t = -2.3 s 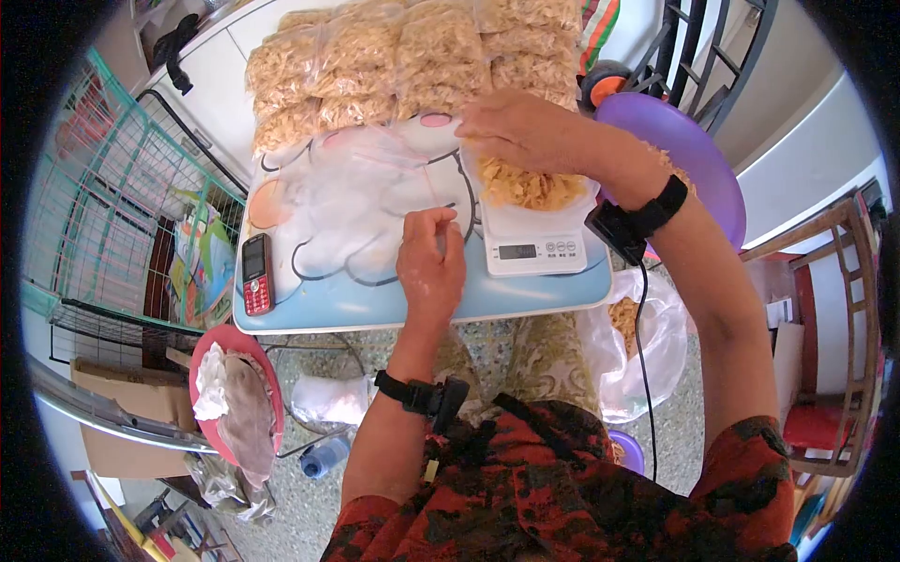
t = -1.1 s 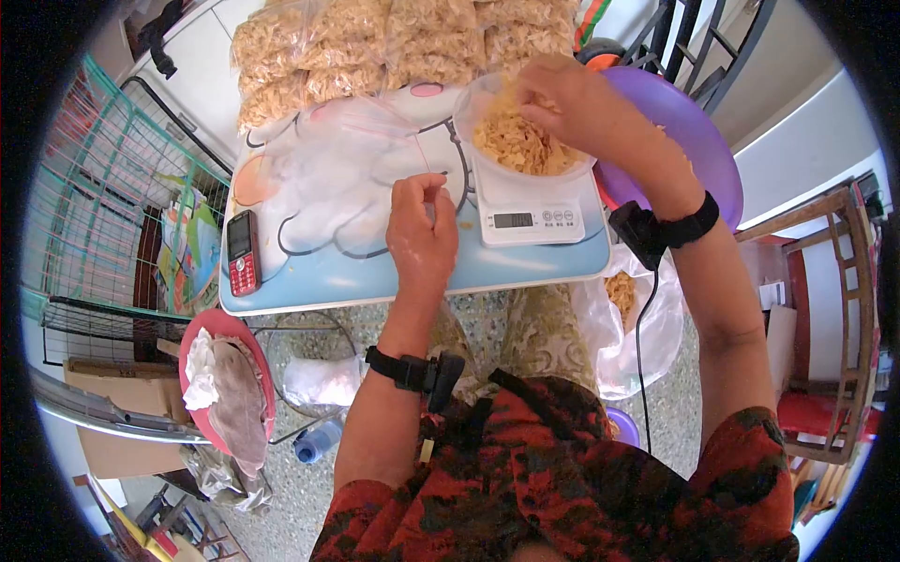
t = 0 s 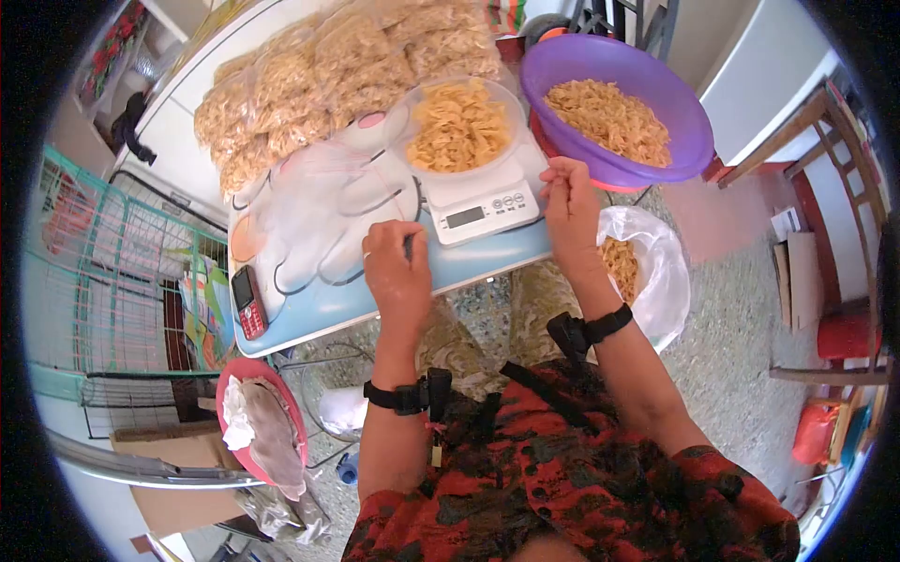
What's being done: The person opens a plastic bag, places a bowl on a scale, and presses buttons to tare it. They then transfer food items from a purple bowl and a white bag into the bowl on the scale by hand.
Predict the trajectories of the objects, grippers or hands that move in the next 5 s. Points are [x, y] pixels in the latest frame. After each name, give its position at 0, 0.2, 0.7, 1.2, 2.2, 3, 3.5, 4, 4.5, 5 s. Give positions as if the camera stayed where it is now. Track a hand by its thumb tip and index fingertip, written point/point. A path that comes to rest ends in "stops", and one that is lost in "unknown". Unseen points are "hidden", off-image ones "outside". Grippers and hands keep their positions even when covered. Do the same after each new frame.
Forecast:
left hand: [421, 234]/[413, 232] [394, 203]/[388, 205] [382, 187]/[362, 173] [385, 223]/[379, 216] [383, 226]/[381, 218] [394, 228]/[385, 217] [401, 230]/[382, 222] [356, 232]/[355, 235] [355, 233]/[351, 226] [340, 238]/[349, 246]
right hand: [557, 178]/[553, 168] [550, 167]/[551, 155] [533, 142]/[529, 138] [537, 105]/[538, 96] [556, 177]/[550, 160] [551, 180]/[547, 162] stops

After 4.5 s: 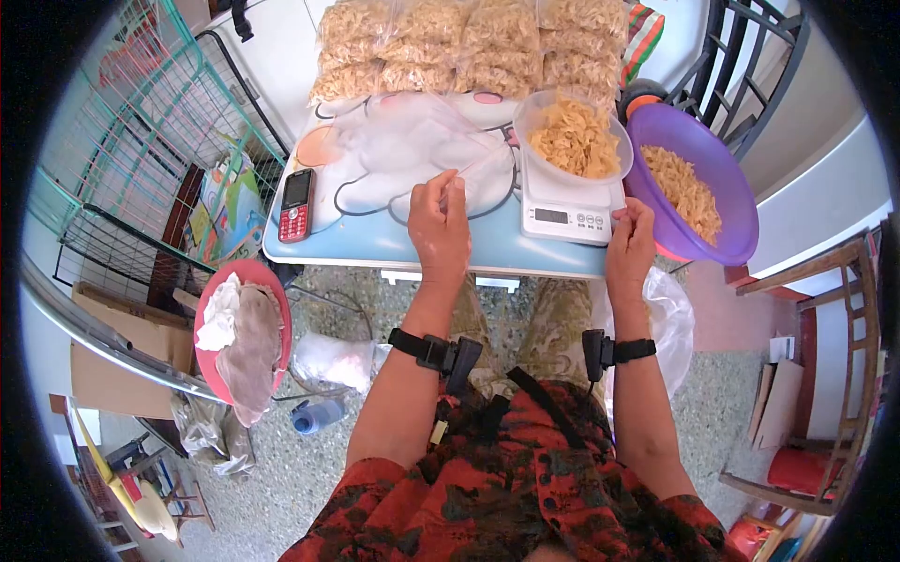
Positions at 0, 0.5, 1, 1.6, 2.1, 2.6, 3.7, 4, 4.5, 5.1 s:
clear plastic zip bag: [467, 169] [466, 170] [467, 171] [426, 165] [424, 200] [534, 307] [543, 370] [525, 359] [506, 264] [470, 257]
left hand: [460, 181]/[454, 175] [446, 179]/[446, 191] [452, 181]/[452, 187] [394, 172]/[401, 191] [386, 219]/[399, 234] [511, 319]/[498, 310] [532, 356]/[523, 345] [529, 337]/[518, 329] [500, 281]/[466, 275] [440, 252]/[437, 256]
right hand: [628, 216]/[629, 202] [627, 216]/[630, 202] [626, 219]/[630, 202] [624, 216]/[629, 203] [630, 246]/[634, 230] [579, 340]/[562, 285] [571, 351]/[569, 327] [545, 358]/[546, 345] [531, 292]/[543, 291] [501, 296]/[515, 293]

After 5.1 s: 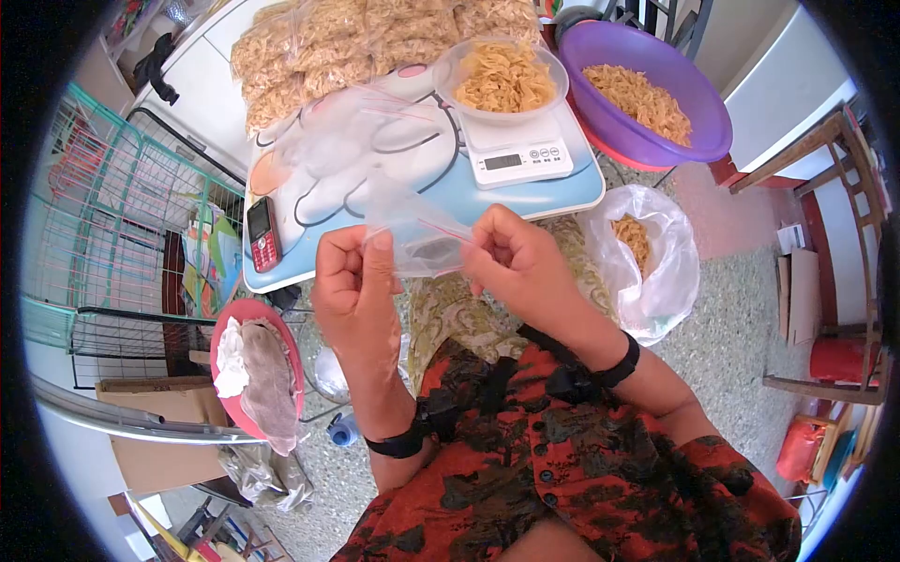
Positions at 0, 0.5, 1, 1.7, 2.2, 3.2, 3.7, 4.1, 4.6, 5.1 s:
clear plastic zip bag: [415, 228] [422, 229] [439, 244] [436, 248] [442, 242] [362, 141] [377, 113] [395, 121] stops
left hand: [378, 233]/[379, 238] [406, 229]/[396, 234] [440, 267]/[432, 269] [408, 234]/[408, 241] [409, 234]/[409, 243] [352, 157]/[349, 162] [375, 128]/[371, 133] [397, 138]/[396, 144] [397, 140]/[399, 147] [399, 142]/[403, 149]
right hand: [462, 257]/[476, 249] [441, 315]/[439, 281] [455, 301]/[452, 284] [443, 300]/[434, 284] [449, 276]/[445, 258] [583, 151]/[586, 144] [588, 152]/[590, 144] [584, 155]/[586, 145] [600, 100]/[600, 89] [509, 63]/[495, 37]

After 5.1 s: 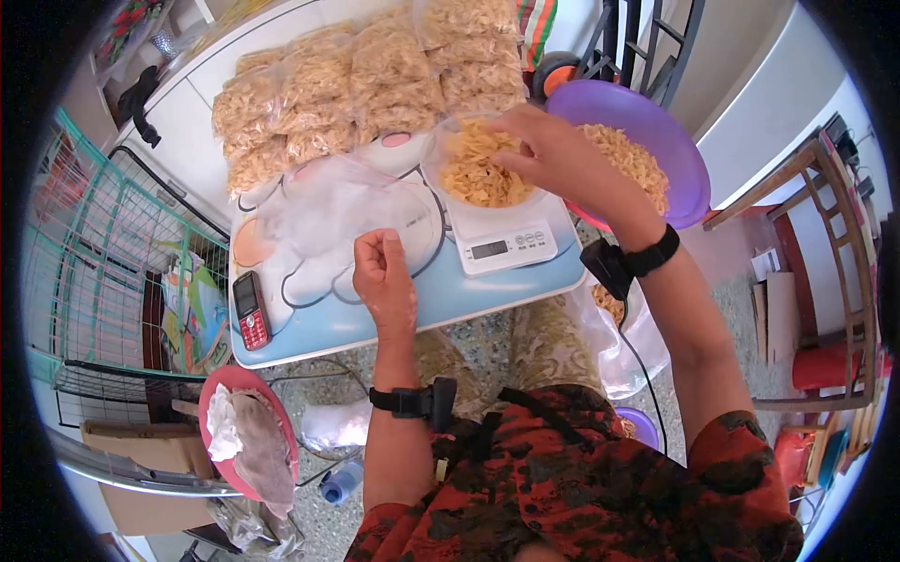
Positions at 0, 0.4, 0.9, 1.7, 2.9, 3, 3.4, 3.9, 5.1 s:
clear plastic zip bag: [382, 208] [382, 208] [383, 207] [379, 213] [376, 220] [374, 220] [368, 220] [374, 229] [368, 220]
pinch of yellow dried food strips: hidden [469, 152] [508, 123] [452, 174] [383, 244] [382, 245] [383, 250] [380, 235] [379, 228]
left hand: [388, 232]/[392, 237] [390, 232]/[391, 237] [389, 231]/[391, 237] [379, 234]/[384, 238] [361, 239]/[367, 243] stops
right hand: [501, 155]/[489, 125] [480, 160]/[463, 137] [499, 128]/[498, 128] [441, 188]/[426, 177] [393, 246]/[397, 244] [390, 245]/[402, 240] [387, 238]/[389, 236] [415, 246]/[411, 237] [383, 247]/[386, 236]

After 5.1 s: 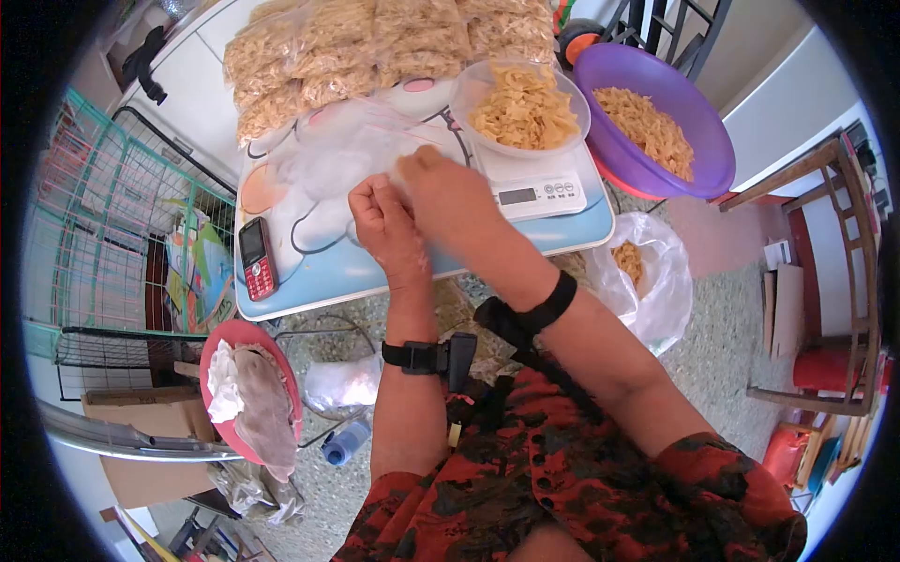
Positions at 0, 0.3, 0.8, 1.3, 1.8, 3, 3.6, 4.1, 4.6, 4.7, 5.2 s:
right hand: [407, 185]/[411, 174] [418, 204]/[424, 193] [538, 125]/[536, 110] [544, 113]/[529, 87] [520, 113]/[507, 98] [525, 93]/[526, 64] [526, 79]/[539, 75] [538, 90]/[541, 85] [540, 110]/[530, 76] [537, 108]/[533, 80] [545, 77]/[546, 75]

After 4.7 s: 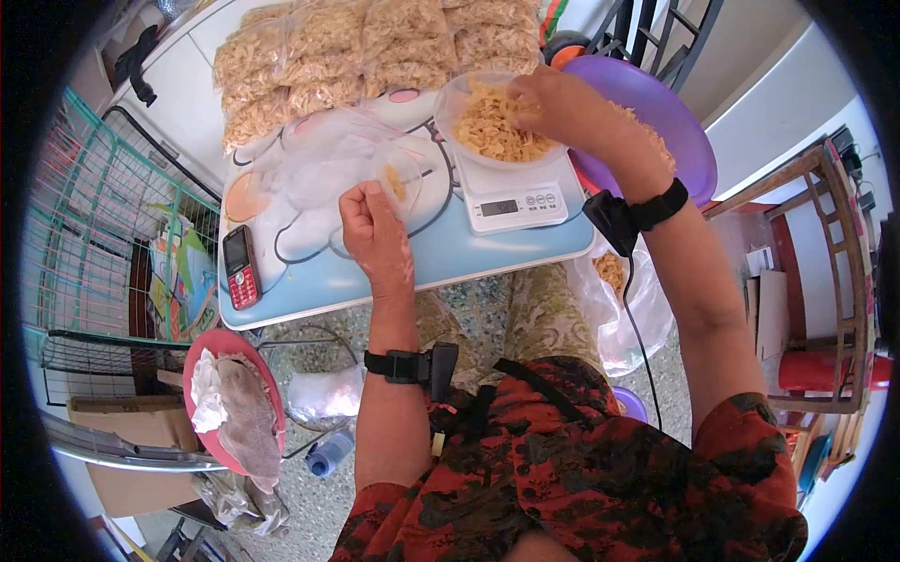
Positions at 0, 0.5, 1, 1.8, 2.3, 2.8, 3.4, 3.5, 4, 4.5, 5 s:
small handful of yellow dried food strips: hidden hidden hidden [530, 113] [540, 85] [529, 98] [512, 113] [512, 109] [523, 83] [535, 79] [535, 74]
right hand: [521, 120]/[517, 93] [529, 90]/[530, 87] [530, 107]/[537, 103] [534, 115]/[525, 99] [549, 66]/[541, 65] [527, 100]/[521, 81] [519, 130]/[507, 105] [520, 123]/[514, 107] [537, 82]/[531, 85] [556, 75]/[545, 68] [556, 70]/[544, 62]

